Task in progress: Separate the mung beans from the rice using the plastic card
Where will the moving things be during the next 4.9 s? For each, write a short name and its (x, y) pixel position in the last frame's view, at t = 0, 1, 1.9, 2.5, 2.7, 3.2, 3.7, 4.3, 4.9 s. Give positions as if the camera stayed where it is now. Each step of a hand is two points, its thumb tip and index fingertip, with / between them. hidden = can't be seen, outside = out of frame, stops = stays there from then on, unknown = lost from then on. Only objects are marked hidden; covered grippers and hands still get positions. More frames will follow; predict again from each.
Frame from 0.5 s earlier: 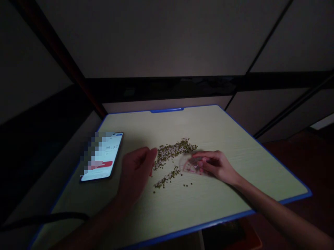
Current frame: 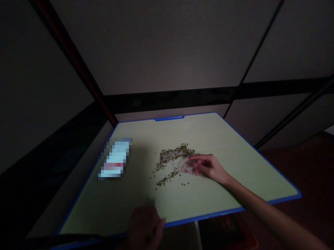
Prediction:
clear pink plastic protractor: (189, 167) (198, 165) (197, 165) (193, 169) (192, 169) (192, 171) (193, 168) stops
left hand: (160, 222)/(160, 238) (156, 155)/(150, 163) (160, 151)/(152, 161) (161, 152)/(153, 161) (161, 152)/(153, 162) (161, 152)/(153, 161) (162, 152)/(153, 161) (162, 152)/(153, 161) (155, 153)/(149, 163)

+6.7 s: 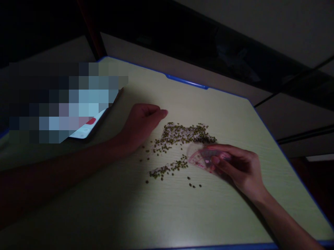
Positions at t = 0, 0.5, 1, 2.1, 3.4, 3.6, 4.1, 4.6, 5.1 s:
clear pink plastic protractor: (207, 160) (206, 163) (206, 163) (207, 160) (206, 170) (209, 172) (219, 174) (232, 132) (229, 134)
left hand: (165, 113)/(151, 125) (166, 114)/(155, 129) (166, 115)/(156, 130) (168, 116)/(156, 129) (169, 117)/(157, 130) (169, 117)/(157, 130) (169, 117)/(157, 130) (169, 118)/(157, 131) (176, 123)/(160, 136)
right hand: (211, 162)/(209, 150) (209, 163)/(204, 153) (210, 161)/(206, 152) (210, 159)/(207, 149) (205, 164)/(214, 156) (206, 164)/(220, 159) (223, 167)/(234, 164) (238, 131)/(238, 123) (235, 137)/(229, 129)

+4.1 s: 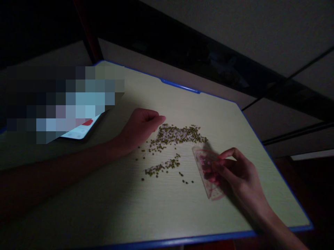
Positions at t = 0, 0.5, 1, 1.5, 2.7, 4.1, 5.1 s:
clear pink plastic protractor: (210, 172) (222, 133) (220, 135) (222, 136) (217, 139) (215, 139) (214, 140)
left hand: (164, 119)/(153, 131) (164, 120)/(153, 132) (170, 124)/(156, 137) (159, 115)/(142, 127) (155, 114)/(145, 126) stops
right hand: (213, 165)/(223, 161) (227, 132)/(227, 125) (224, 137)/(219, 131) (225, 137)/(218, 132) (221, 140)/(216, 138) (218, 140)/(214, 138) (217, 141)/(214, 139)

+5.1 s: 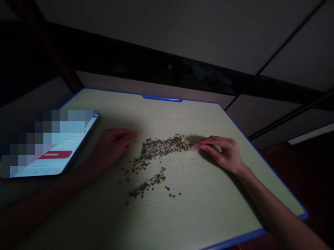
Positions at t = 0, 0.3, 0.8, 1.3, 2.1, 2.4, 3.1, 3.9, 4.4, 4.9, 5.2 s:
clear pink plastic protractor: (198, 147) (197, 147) (196, 148) (195, 147) (193, 148) (192, 148) (192, 149) (191, 146) (193, 146) (191, 146) (190, 145)
right hand: (201, 147)/(197, 146) (200, 148)/(196, 146) (199, 149)/(194, 147) (198, 148)/(193, 146) (196, 149)/(190, 147) (195, 149)/(190, 148) (194, 150)/(189, 149) (195, 148)/(190, 147) (198, 148)/(193, 146) (195, 148)/(191, 147) (195, 148)/(190, 146)

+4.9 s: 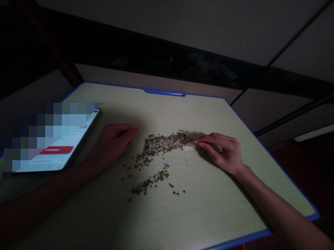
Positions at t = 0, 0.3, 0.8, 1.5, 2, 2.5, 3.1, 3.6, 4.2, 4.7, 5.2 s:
clear pink plastic protractor: (196, 142) (194, 142) (196, 143) (194, 142) (196, 145) (194, 143) (193, 146) (193, 148) (192, 149) (193, 146) (190, 146)

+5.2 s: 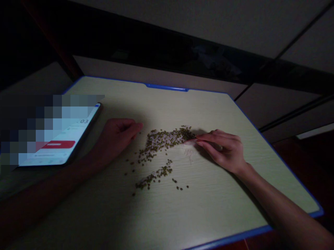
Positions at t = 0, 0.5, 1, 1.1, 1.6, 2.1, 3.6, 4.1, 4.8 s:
clear pink plastic protractor: (193, 142) (192, 142) (189, 142) (189, 143) (187, 144) (184, 145) (178, 148) (177, 149) (177, 153)
right hand: (199, 144)/(192, 141) (198, 144)/(193, 142) (196, 145)/(191, 143) (195, 145)/(190, 143) (192, 148)/(188, 144) (190, 149)/(183, 146) (192, 152)/(178, 150) (193, 154)/(175, 153) (194, 155)/(177, 157)

